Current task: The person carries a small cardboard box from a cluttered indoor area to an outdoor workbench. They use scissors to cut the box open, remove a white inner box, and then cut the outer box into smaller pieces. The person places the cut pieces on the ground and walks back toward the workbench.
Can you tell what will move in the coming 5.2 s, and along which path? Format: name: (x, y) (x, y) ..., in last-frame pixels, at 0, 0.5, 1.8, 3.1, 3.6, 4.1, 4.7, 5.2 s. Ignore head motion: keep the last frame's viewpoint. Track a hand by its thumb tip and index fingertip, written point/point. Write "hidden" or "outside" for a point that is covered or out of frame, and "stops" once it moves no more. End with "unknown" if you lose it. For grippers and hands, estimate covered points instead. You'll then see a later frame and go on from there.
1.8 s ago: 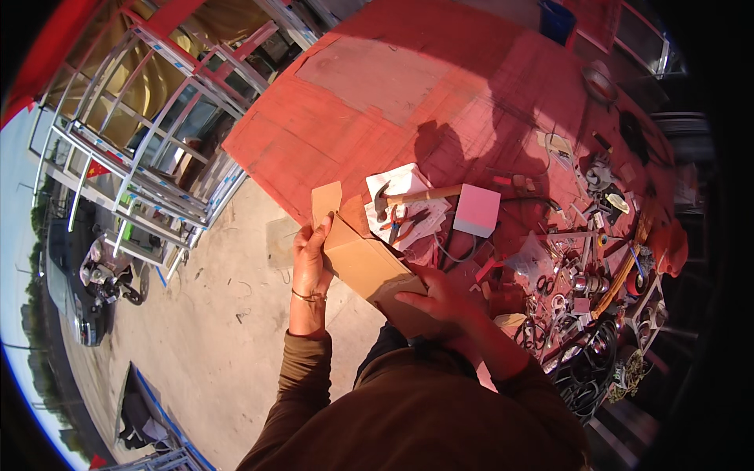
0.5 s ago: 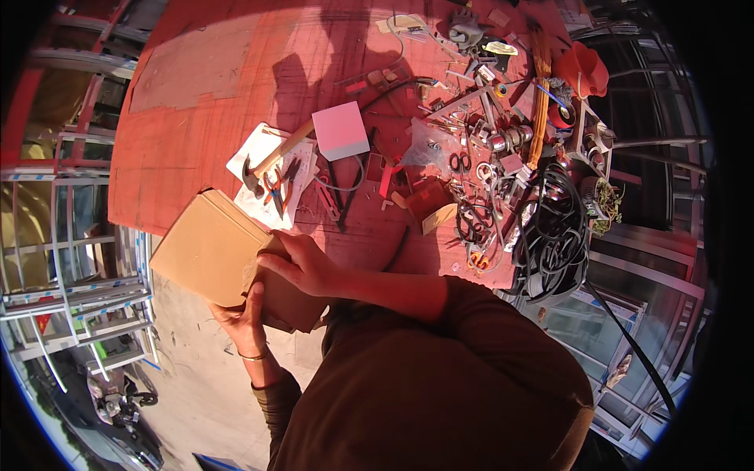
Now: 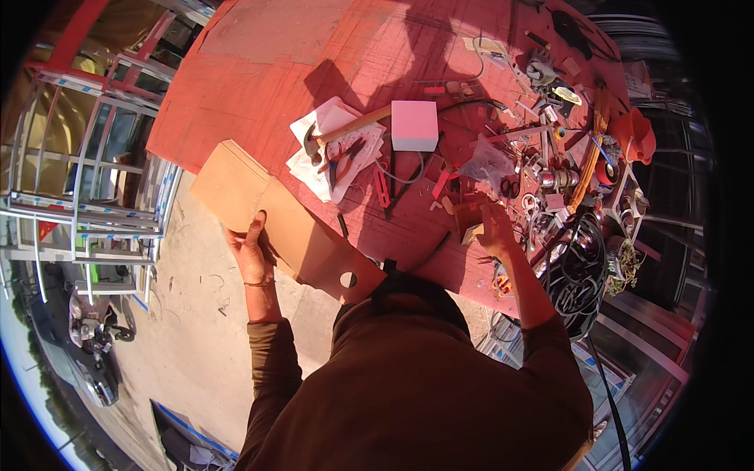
flattened brown cardboard box: (285, 226) (274, 242) (243, 466) outside outside outside outside outside
small brown cardboard piece: (471, 218) (412, 228) (227, 469) outside outside outside outside outside
left hand: (261, 214)/(246, 208) (261, 233)/(240, 225) (240, 470)/(236, 464) outside outside outside outside outside
right hand: (478, 233)/(478, 209) (424, 220)/(424, 210) outside/(217, 470) outside outside outside outside outside

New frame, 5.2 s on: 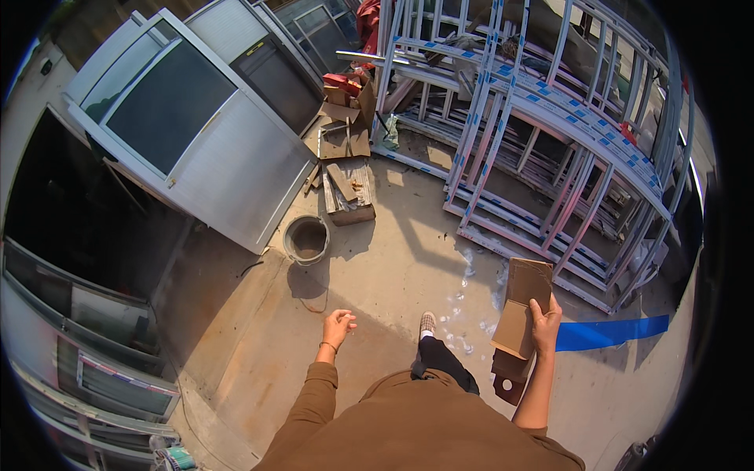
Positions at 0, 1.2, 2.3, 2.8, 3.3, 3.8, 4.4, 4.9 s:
flattened brown cardboard box: (517, 327) (410, 84) (327, 92) (324, 102) (353, 112) (358, 106) (352, 103) (349, 102)
small brown cardboard piece: (530, 283) (401, 77) hidden hidden hidden hidden hidden hidden
left hand: (347, 318)/(350, 315) (338, 199)/(340, 201) (342, 172)/(345, 177) (377, 151)/(383, 157) (369, 129)/(376, 136) (368, 128)/(373, 132) stops
right hand: (533, 299)/(535, 286) (410, 80)/(410, 77) (335, 94)/(336, 94) (331, 105)/(332, 104) (345, 110)/(347, 111) (344, 112)/(343, 110) (339, 106)/(340, 107) (347, 102)/(345, 103)

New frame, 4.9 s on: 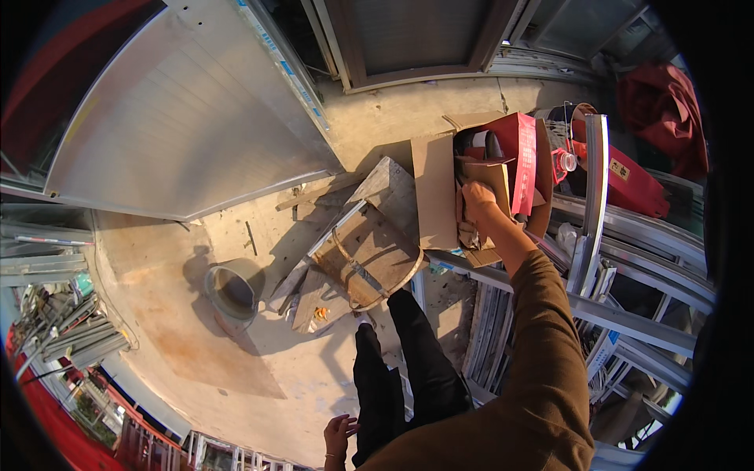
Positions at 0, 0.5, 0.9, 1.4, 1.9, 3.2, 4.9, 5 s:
flattened brown cardboard box: (467, 224) (465, 208) hidden hidden hidden hidden hidden hidden
left hand: (346, 419)/(348, 416) (342, 419)/(343, 414) (324, 437)/(326, 430) (306, 469)/(314, 466) (282, 465)/(283, 461) (181, 446)/(183, 444) (116, 403)/(117, 401) (115, 403)/(116, 401)
right hand: (470, 208)/(467, 199) (433, 239)/(435, 227) (439, 327)/(446, 329) (287, 414)/(294, 411) (263, 367)/(267, 364) (160, 379)/(164, 380) (106, 364)/(108, 364) (106, 364)/(108, 364)

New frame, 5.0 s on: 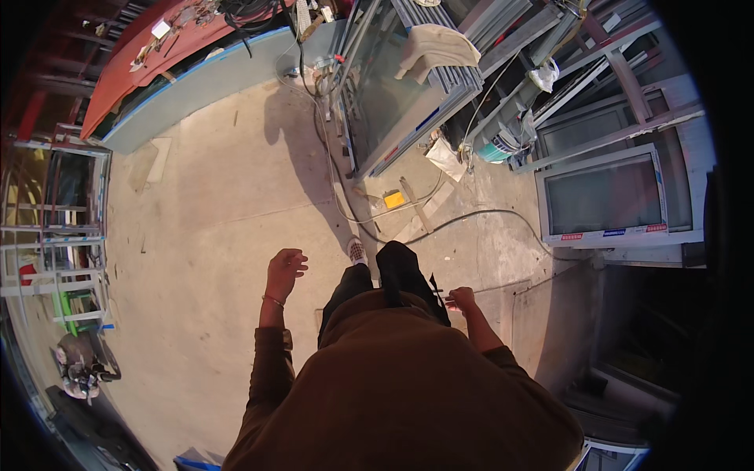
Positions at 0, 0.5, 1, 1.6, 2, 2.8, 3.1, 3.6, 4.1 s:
thin flat brown scrap: hidden hidden (374, 188) (374, 188) (374, 188) (340, 191) (308, 159) (274, 78) (266, 34)
left hand: (300, 256)/(302, 254) (295, 232)/(298, 230) (306, 236)/(309, 233) (343, 242)/(335, 244) (342, 241)/(337, 240) (333, 241)/(329, 243) (291, 239)/(289, 245) (233, 204)/(238, 212) (205, 161)/(211, 167)
right hand: (448, 291)/(446, 294) (438, 249)/(436, 252) (422, 235)/(422, 239) (369, 210)/(370, 209) (371, 202)/(377, 194) (347, 190)/(349, 192) (323, 159)/(328, 156) (283, 79)/(287, 76) (270, 33)/(275, 35)

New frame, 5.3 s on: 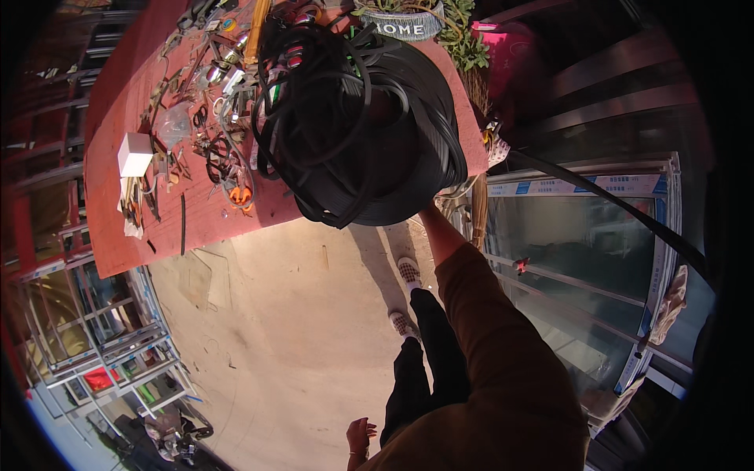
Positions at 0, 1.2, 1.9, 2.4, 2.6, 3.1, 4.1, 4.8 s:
yellow rectangular pad: (518, 348) (518, 348) (518, 348) (518, 348) (518, 348) (515, 345) (550, 431) (621, 373)
left hand: (365, 418)/(368, 419) (420, 425)/(415, 420) (504, 431)/(506, 430) (515, 385)/(513, 385) (510, 366)/(509, 365) (507, 344)/(505, 341) (537, 431)/(535, 427) (560, 421)/(555, 420)
right hand: (404, 177)/(412, 166) (484, 423)/(485, 421) (492, 450)/(493, 449) (497, 422)/(497, 421) (496, 415)/(496, 414) (502, 413)/(501, 411) (544, 440)/(545, 440) (614, 379)/(615, 378)

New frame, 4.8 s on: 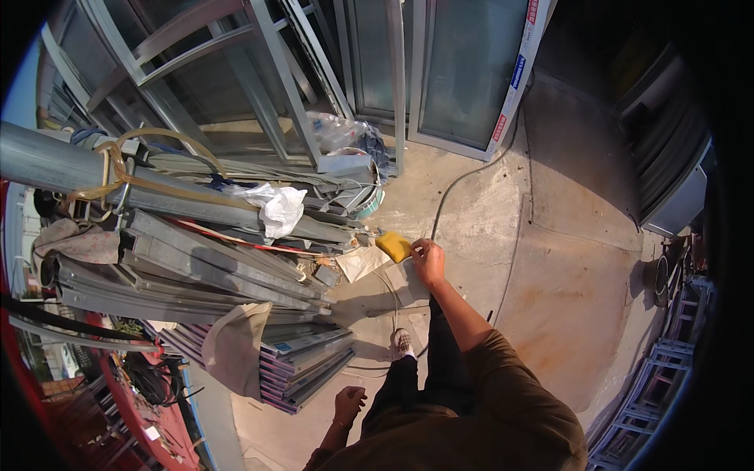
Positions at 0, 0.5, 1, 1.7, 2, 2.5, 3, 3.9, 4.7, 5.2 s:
yellow rectangular pad: (394, 246) (342, 198) (343, 194) hidden hidden hidden hidden hidden hidden hidden
small wooden stick: (255, 405) (255, 405) (255, 405) (255, 405) (255, 405) (255, 405) (255, 405) (255, 405) (240, 423) (214, 461)
left hand: (364, 390)/(364, 391) (394, 390)/(396, 392) (409, 391)/(412, 390) outside/(356, 468) outside outside outside (244, 439)/(246, 439) (244, 437)/(247, 438) (217, 460)/(218, 459)
right hand: (413, 252)/(414, 249) (357, 199)/(356, 198) (373, 217)/(369, 209) outside outside outside outside (249, 411)/(250, 410) (238, 420)/(240, 419) (212, 461)/(214, 460)

